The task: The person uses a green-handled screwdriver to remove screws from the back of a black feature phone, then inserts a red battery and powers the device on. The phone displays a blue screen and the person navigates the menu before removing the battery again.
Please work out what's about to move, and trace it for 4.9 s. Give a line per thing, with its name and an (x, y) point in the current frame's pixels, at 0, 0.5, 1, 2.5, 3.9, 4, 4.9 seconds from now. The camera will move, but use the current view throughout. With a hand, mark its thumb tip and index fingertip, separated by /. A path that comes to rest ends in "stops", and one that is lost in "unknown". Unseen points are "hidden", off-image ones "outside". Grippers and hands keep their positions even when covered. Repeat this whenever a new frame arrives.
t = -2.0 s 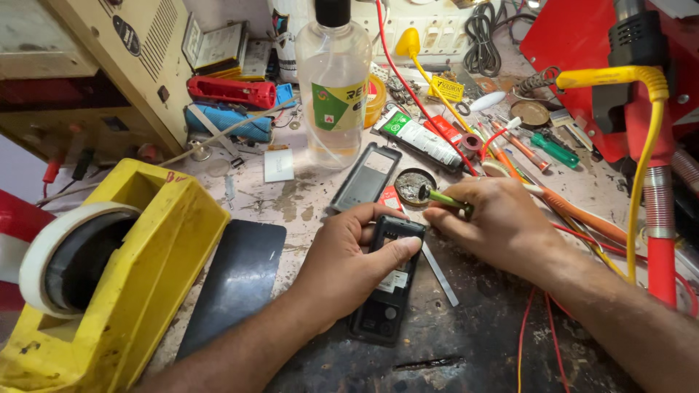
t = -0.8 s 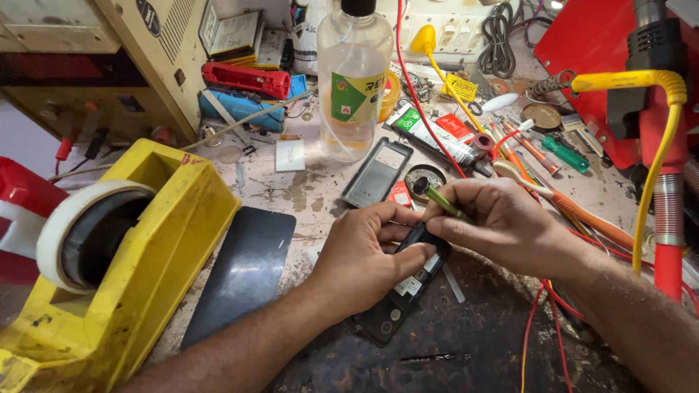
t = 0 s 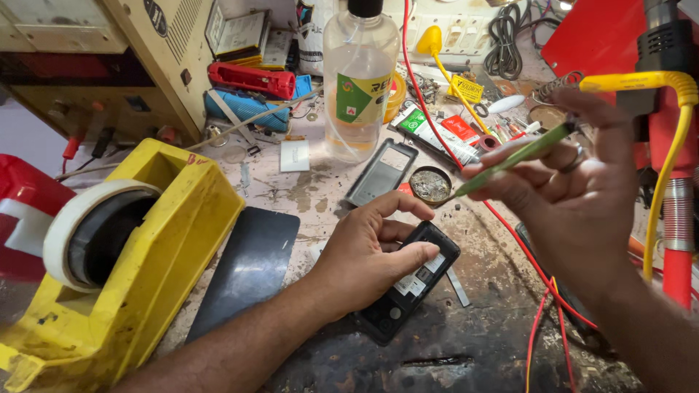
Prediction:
black feature phone: (407, 283) (383, 299) (370, 306) (347, 331) (335, 321) (325, 308) hidden
green-handled precision screwdriver: (508, 163) (470, 203) (443, 228) (404, 256) (473, 187) (463, 185) (426, 194)
left hand: (431, 255)/(428, 222) (409, 266)/(405, 234) (393, 275)/(393, 231) (372, 292)/(373, 256) (354, 289)/(356, 242) (349, 284)/(346, 247) (335, 319)/(361, 289)
right hand: (500, 183)/(553, 112) (452, 225)/(524, 170) (428, 244)/(501, 200) (394, 273)/(446, 238) (456, 205)/(534, 127) (452, 199)/(522, 124) (417, 217)/(432, 165)

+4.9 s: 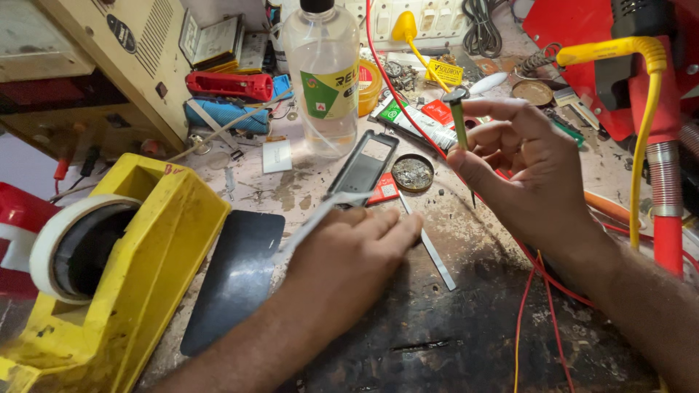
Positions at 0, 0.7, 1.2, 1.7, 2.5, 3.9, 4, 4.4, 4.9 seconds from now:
black feature phone: hidden (378, 209) (398, 215) (407, 226) (401, 234) (397, 241) (397, 242) (393, 238) (390, 237)
green-handled precision screwdriver: (462, 139) (449, 191) (438, 182) (451, 188) (505, 157) (455, 195) (466, 190) (452, 196) (442, 190)
left hand: (394, 245)/(414, 219) (387, 219)/(367, 176) (409, 229)/(397, 192) (417, 253)/(406, 183) (410, 261)/(401, 193) (406, 261)/(397, 196) (405, 263)/(399, 198) (401, 254)/(394, 195) (399, 252)/(390, 196)
right hand: (456, 159)/(465, 113) (437, 200)/(442, 192) (429, 197)/(418, 194) (440, 210)/(437, 204) (498, 164)/(567, 98) (459, 215)/(494, 181) (454, 206)/(522, 151) (445, 220)/(492, 176) (442, 204)/(500, 155)

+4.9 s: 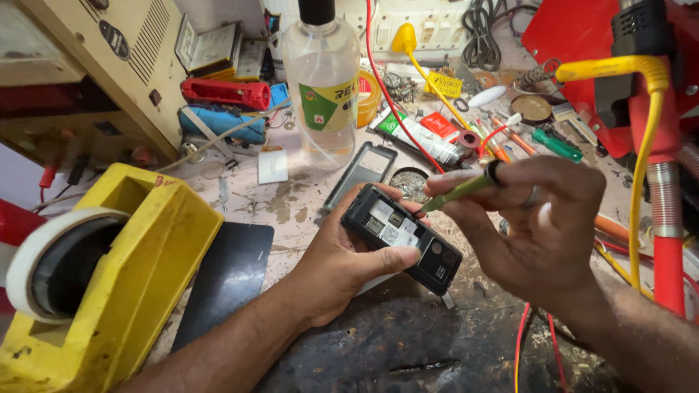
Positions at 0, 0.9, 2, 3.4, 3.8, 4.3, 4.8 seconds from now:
black feature phone: (401, 239) (379, 240) (399, 267) (400, 269) (400, 268) stops
green-handled precision screwdriver: (457, 193) (461, 225) (462, 194) (437, 216) (444, 209) (460, 199) (466, 216)
left hand: (410, 254)/(401, 199) (382, 232)/(376, 200) (435, 296)/(429, 261) (391, 275)/(416, 195) (393, 282)/(425, 215) (422, 284)/(416, 266) (422, 281)/(408, 276)
right hand: (455, 207)/(517, 160) (462, 240)/(448, 184) (463, 203)/(497, 134) (437, 227)/(470, 171) (445, 223)/(480, 164) (457, 209)/(509, 148) (461, 233)/(515, 171)

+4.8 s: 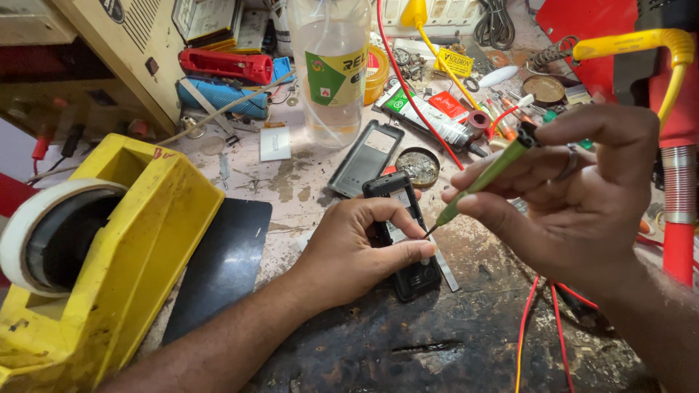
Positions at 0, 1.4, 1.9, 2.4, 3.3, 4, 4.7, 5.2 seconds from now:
green-handled precision screwdriver: (482, 181) (466, 195) (494, 167) (475, 178) (453, 192) (448, 189) (446, 185) (488, 135)
left hand: (429, 253)/(415, 248) (432, 255)/(414, 247) (417, 242)/(400, 135) (412, 242)/(378, 139) (410, 235)/(384, 155) (405, 229)/(389, 171) (405, 232)/(384, 174) (410, 237)/(373, 175)
right hand: (474, 200)/(539, 131) (461, 223)/(529, 151) (483, 187)/(566, 123) (469, 197)/(543, 141) (436, 212)/(486, 173) (432, 210)/(484, 169) (433, 210)/(487, 163) (473, 154)/(533, 89)

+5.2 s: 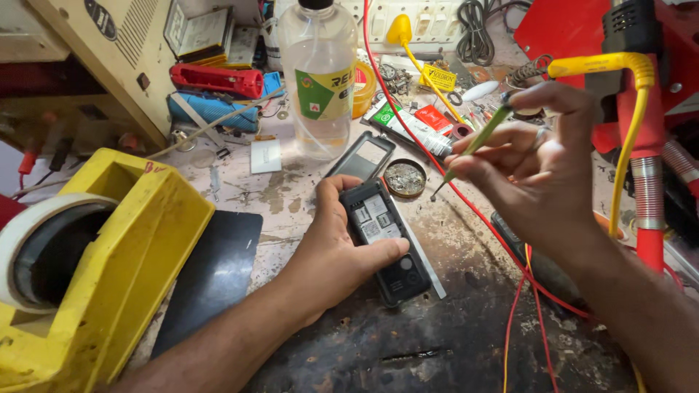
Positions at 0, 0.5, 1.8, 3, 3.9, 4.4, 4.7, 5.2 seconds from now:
black feature phone: (384, 241) (384, 219) (411, 275) stops
green-handled precision screwdriver: (474, 145) (445, 165) (500, 150) (471, 163) (450, 194) (456, 185) (446, 192) (440, 198)
dark grey phone back cover: (359, 163) (353, 167) (353, 175) stops
left hand: (401, 245)/(364, 185) (379, 225)/(373, 187) (412, 246)/(415, 222) (415, 250)/(421, 212) (416, 248)/(423, 220) (417, 248)/(422, 217) (418, 248)/(421, 225) (412, 249)/(417, 229)
right hand: (460, 163)/(515, 101) (434, 190)/(468, 142) (478, 168)/(570, 112) (449, 188)/(529, 126) (440, 214)/(494, 167) (447, 205)/(502, 159) (439, 214)/(498, 168) (426, 213)/(489, 166)

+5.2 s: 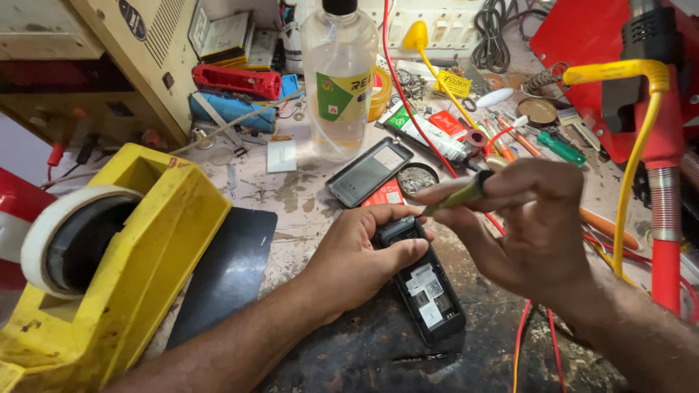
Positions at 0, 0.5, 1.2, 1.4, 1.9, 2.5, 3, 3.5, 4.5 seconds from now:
black feature phone: (422, 279) (420, 280) (417, 282) (398, 297) (401, 292) (395, 298) (400, 304) stops
green-handled precision screwdriver: (454, 198) (450, 199) (515, 143) (472, 173) (466, 174) (478, 170) (477, 181) (474, 185) (467, 197)
left hand: (423, 249)/(428, 230) (422, 244)/(430, 229) (420, 244)/(407, 219) (426, 257)/(429, 233) (412, 256)/(411, 223) (421, 256)/(432, 237) (435, 273)/(434, 253) (434, 267)/(432, 257) (432, 268)/(429, 261)
right hand: (440, 212)/(505, 167) (438, 223)/(493, 185) (475, 181)/(537, 114) (464, 195)/(490, 132) (454, 195)/(478, 134) (465, 194)/(506, 120) (468, 208)/(515, 129) (465, 214)/(512, 137) (461, 227)/(508, 155)

